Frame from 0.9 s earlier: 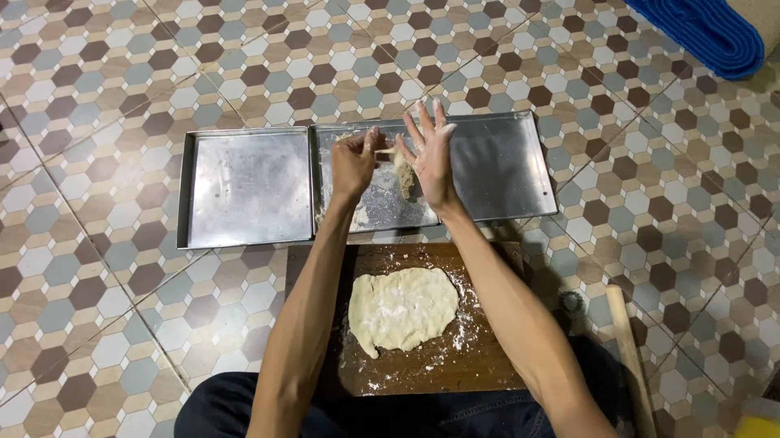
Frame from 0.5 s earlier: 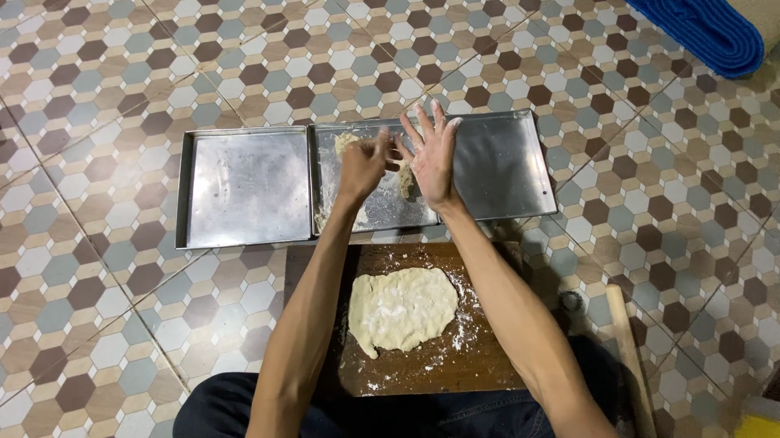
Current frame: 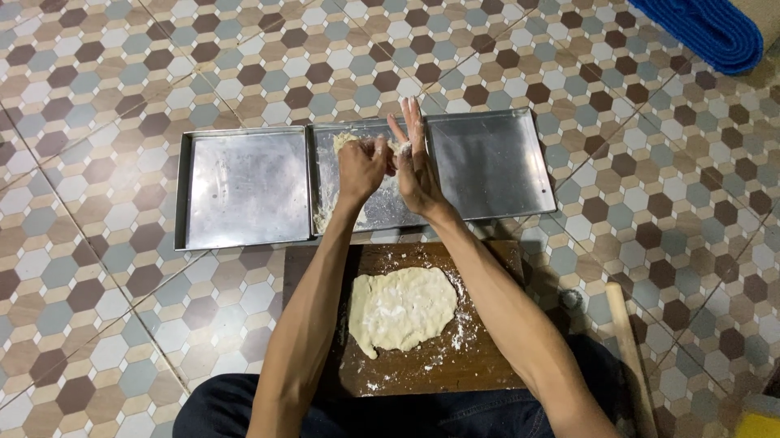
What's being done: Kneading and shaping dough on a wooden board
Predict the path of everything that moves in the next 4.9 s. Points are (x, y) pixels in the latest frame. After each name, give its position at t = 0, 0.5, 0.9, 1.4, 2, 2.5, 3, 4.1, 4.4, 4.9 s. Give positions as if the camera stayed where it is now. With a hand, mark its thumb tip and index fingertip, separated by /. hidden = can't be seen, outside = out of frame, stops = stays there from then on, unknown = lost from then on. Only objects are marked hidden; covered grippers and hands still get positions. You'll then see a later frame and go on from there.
left hand: (383, 140)/(396, 160) (397, 140)/(394, 151) (409, 149)/(408, 155) (389, 132)/(398, 156) (393, 129)/(401, 162) (418, 165)/(415, 173) (424, 171)/(415, 178) (407, 136)/(401, 144) (384, 124)/(389, 152) (391, 129)/(396, 141)
right hand: (408, 139)/(412, 95) (489, 122)/(439, 113) (480, 121)/(425, 115) (477, 118)/(417, 113) (472, 115)/(411, 106) (487, 116)/(430, 107) (490, 120)/(427, 112) (470, 115)/(399, 108) (464, 113)/(387, 110) (474, 117)/(400, 109)

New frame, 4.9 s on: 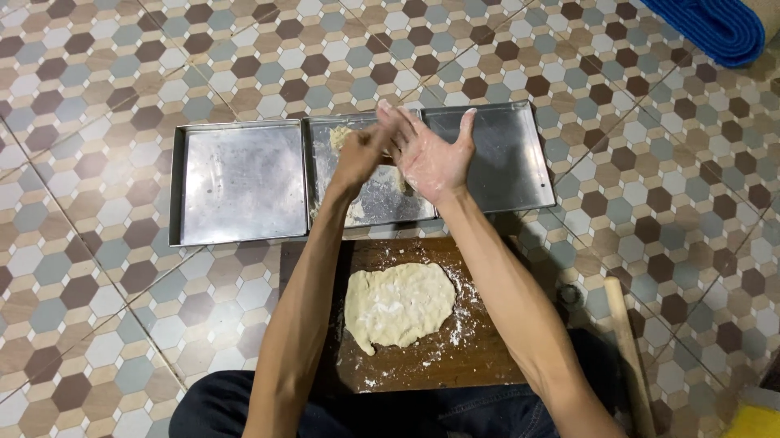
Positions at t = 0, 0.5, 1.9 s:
left hand: (391, 122)/(395, 134) (373, 110)/(389, 145) (315, 98)/(387, 100)
right hand: (475, 110)/(399, 102) (471, 108)/(395, 103) (402, 130)/(401, 137)

